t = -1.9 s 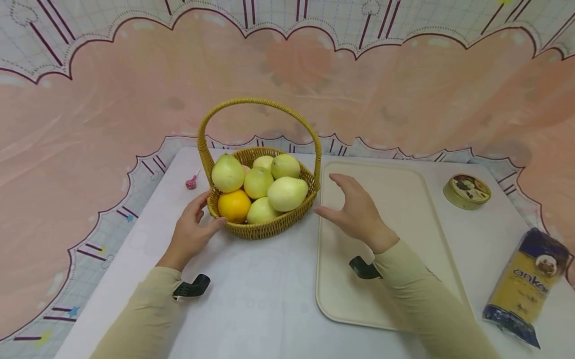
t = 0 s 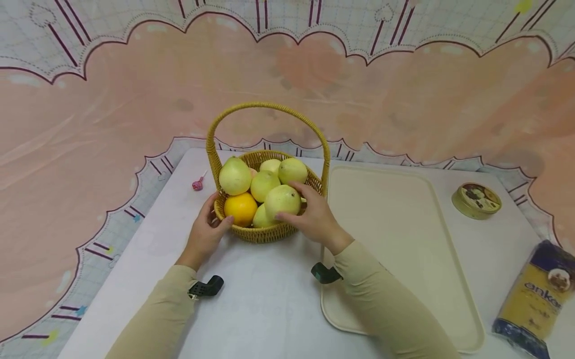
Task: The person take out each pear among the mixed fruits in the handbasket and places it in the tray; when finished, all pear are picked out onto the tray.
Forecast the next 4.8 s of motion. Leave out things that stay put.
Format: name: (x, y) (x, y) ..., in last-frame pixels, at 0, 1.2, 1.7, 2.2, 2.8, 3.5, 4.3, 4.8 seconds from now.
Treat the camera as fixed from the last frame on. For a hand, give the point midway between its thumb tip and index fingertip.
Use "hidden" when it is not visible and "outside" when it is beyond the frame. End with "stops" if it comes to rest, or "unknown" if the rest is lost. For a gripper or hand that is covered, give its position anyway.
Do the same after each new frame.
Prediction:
pale green pear: (282, 202) (330, 207) (357, 194) (353, 184) (345, 180) (342, 173) (343, 167) (343, 168)
right hand: (277, 198) (323, 206) (351, 191) (348, 179) (341, 172) (340, 167) (343, 162) (344, 162)

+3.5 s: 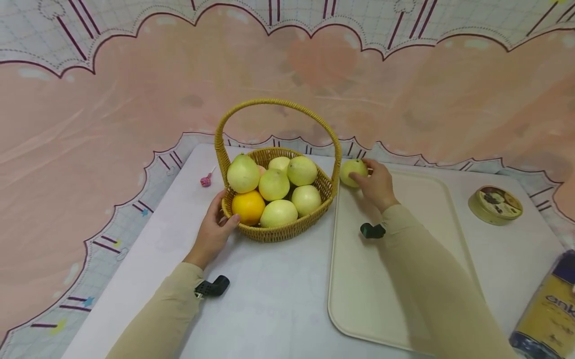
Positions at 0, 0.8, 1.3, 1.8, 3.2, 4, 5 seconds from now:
right hand: (351, 166) (354, 161) (355, 161) (355, 167) (305, 191) (279, 188) (268, 184)

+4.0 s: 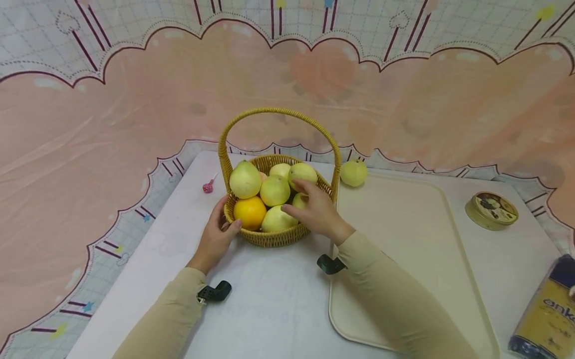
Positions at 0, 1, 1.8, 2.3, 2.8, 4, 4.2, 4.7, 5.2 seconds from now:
pale green pear: (275, 190) (275, 190) (272, 190) (272, 191) (281, 187) (339, 206) (350, 208) (375, 202) (386, 196)
right hand: (281, 193) (269, 189) (261, 184) (261, 186) (270, 180) (329, 201) (342, 200) (367, 195) (379, 187)

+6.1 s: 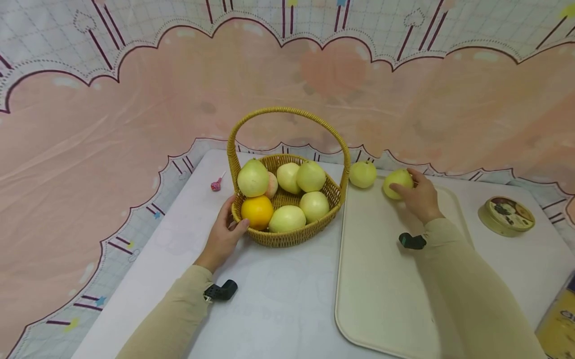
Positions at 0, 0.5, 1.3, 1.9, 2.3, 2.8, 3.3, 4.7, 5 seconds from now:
pale green pear: (398, 184) (397, 181) (420, 184) (426, 185) stops
right hand: (394, 175) (393, 172) (419, 175) (429, 175) (424, 167) (393, 165) (363, 177) (273, 189) (264, 181)

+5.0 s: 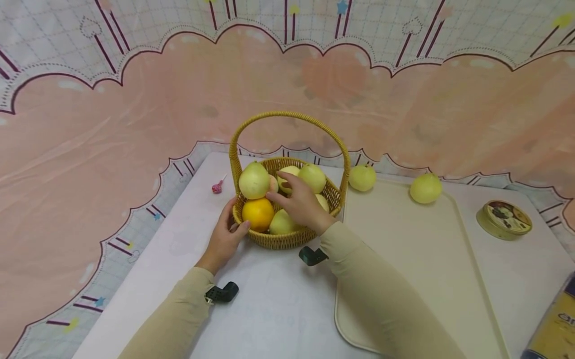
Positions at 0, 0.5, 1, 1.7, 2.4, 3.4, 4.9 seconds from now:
pale green pear: (254, 182) (254, 182) (254, 181) (266, 182) (285, 199) (337, 207) (362, 208)
right hand: (266, 183) (257, 177) (250, 175) (261, 178) (281, 197) (332, 205) (358, 204)

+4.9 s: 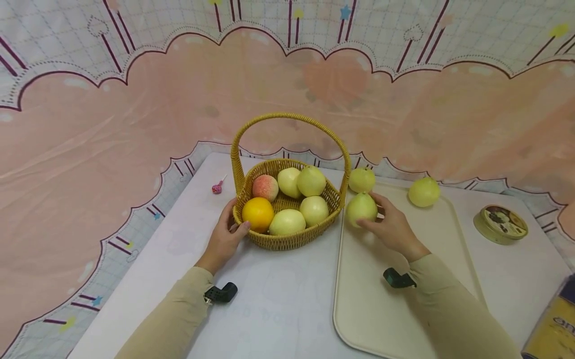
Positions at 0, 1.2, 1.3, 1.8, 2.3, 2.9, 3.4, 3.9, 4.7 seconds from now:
pale green pear: (362, 181) (362, 181) (362, 181) (362, 181) (362, 181) (362, 181) (375, 179) (395, 192) (395, 192)
pale green pear: (361, 210) (364, 215) (364, 214) (362, 204) (360, 198) stops
right hand: (358, 206) (361, 206) (360, 205) (358, 195) (355, 190) (355, 189) (355, 187) (354, 187) (363, 189)

